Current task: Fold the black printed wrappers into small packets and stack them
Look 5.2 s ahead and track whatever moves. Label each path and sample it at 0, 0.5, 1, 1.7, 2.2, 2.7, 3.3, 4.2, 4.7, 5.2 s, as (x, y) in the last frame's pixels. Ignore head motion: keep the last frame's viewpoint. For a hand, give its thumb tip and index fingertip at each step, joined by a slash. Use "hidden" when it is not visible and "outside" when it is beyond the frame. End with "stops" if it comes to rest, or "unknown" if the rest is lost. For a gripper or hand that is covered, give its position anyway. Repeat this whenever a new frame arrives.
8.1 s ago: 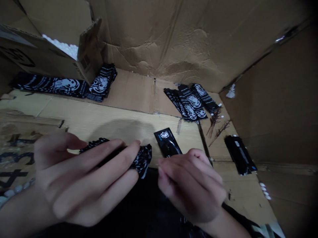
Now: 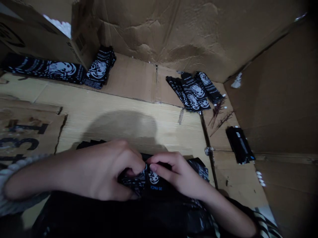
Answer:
bunch of black printed wrappers: (131, 180) (122, 176) (144, 182) (135, 171) (132, 176) (133, 177) (135, 173) (142, 183) (143, 185) (144, 182)
black 20-pack pouch: (159, 183) (179, 179) (162, 177) (161, 177) (162, 178) (161, 179) (160, 181) (160, 176) (160, 177) (160, 174)
left hand: (129, 185)/(125, 186) (154, 181)/(141, 172) (137, 168)/(137, 179) (142, 178)/(140, 179) (139, 192)/(137, 189) (139, 194)/(137, 189) (143, 183)/(136, 185) (136, 166)/(136, 179) (135, 166)/(135, 180) (137, 163)/(136, 175)
right hand: (148, 165)/(144, 171) (152, 157)/(154, 159) (155, 161)/(149, 161) (153, 167)/(151, 167) (157, 169)/(153, 170) (157, 170)/(155, 171) (153, 174)/(151, 176) (150, 167)/(150, 169) (151, 171)/(150, 172) (149, 164)/(152, 164)

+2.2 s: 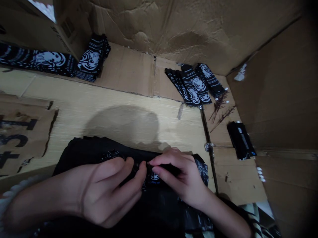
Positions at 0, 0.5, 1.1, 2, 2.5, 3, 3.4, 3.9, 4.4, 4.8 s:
bunch of black printed wrappers: (127, 173) (128, 175) (130, 171) (138, 181) (139, 183) (140, 179) (140, 179) (141, 172) (140, 160) (143, 175)
black 20-pack pouch: (158, 176) (158, 176) (156, 179) (157, 173) (157, 175) (157, 172) (156, 170) (156, 175) (161, 167) (166, 174)
left hand: (134, 190)/(132, 187) (134, 193)/(133, 186) (138, 181)/(132, 183) (131, 163)/(131, 177) (130, 163)/(130, 178) (133, 160)/(132, 173) (138, 160)/(131, 171) (147, 167)/(139, 166) (155, 176)/(143, 166) (138, 179)/(156, 171)
right hand: (153, 166)/(149, 168) (153, 168)/(150, 169) (149, 172)/(147, 174) (145, 164)/(146, 166) (147, 169)/(146, 170) (145, 161)/(148, 161) (145, 158)/(148, 158) (150, 179)/(147, 165) (153, 169)/(149, 154) (156, 180)/(153, 159)

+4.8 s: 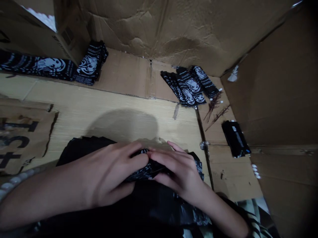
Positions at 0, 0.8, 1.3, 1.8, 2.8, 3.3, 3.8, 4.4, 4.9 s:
bunch of black printed wrappers: (138, 172) (136, 162) (142, 167) (141, 171) (130, 167) (123, 172) (143, 118) (161, 110) hidden
black 20-pack pouch: (160, 169) (157, 167) (157, 168) (158, 165) (163, 156) (161, 157) (162, 157) (159, 151) (153, 149)
left hand: (134, 175)/(150, 167) (133, 167)/(146, 161) (129, 173)/(143, 167) (121, 176)/(139, 175) (118, 172)/(142, 171) (127, 175)/(142, 168) unknown
right hand: (151, 176)/(148, 156) (148, 171)/(147, 157) (147, 171)/(147, 156) (152, 168)/(145, 166) (150, 175)/(144, 167) (147, 170)/(140, 164) (160, 145)/(161, 143) (161, 154)/(167, 137) unknown

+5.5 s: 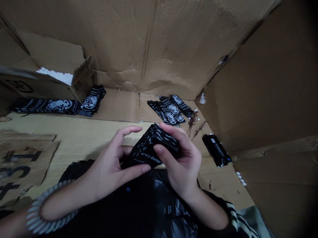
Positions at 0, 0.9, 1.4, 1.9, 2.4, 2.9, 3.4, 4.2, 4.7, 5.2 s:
bunch of black printed wrappers: (155, 143) (145, 148) (137, 155) (132, 162) (135, 176) hidden hidden hidden hidden hidden
black 20-pack pouch: (133, 161) (129, 160) (126, 162) (138, 169) (145, 182) (133, 187) (133, 187) (145, 183) (212, 164) (212, 167)
left hand: (149, 164)/(140, 130) (149, 164)/(138, 130) (146, 165)/(136, 134) (146, 172)/(141, 140) (133, 186)/(124, 154) (127, 190)/(128, 173) (129, 192)/(127, 172) (143, 191)/(136, 167) unknown
right hand: (154, 143)/(158, 127) (145, 149)/(145, 139) (145, 167)/(137, 156) (140, 173)/(134, 168) (135, 195)/(139, 156) (139, 190)/(135, 181) (140, 194)/(138, 181) (152, 191)/(155, 170) (211, 163)/(213, 162) (215, 148)/(218, 148)

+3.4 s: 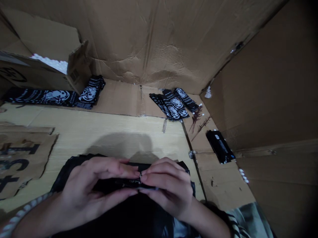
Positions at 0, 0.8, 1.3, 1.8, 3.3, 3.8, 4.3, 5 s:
black 20-pack pouch: (134, 183) (147, 180) (214, 161) (214, 164) (210, 153) (212, 155) stops
stack of black skull-print wrappers: (42, 97) (42, 97) (42, 97) hidden hidden (139, 129) (144, 122) (135, 119)
left hand: (130, 191)/(128, 170) (145, 190)/(139, 166) unknown
right hand: (142, 194)/(140, 179) (155, 189)/(158, 168) (214, 160)/(216, 159) (219, 144)/(221, 144) (205, 150)/(203, 143) (154, 121)/(146, 127) (152, 121)/(155, 119) (171, 123)/(173, 124)

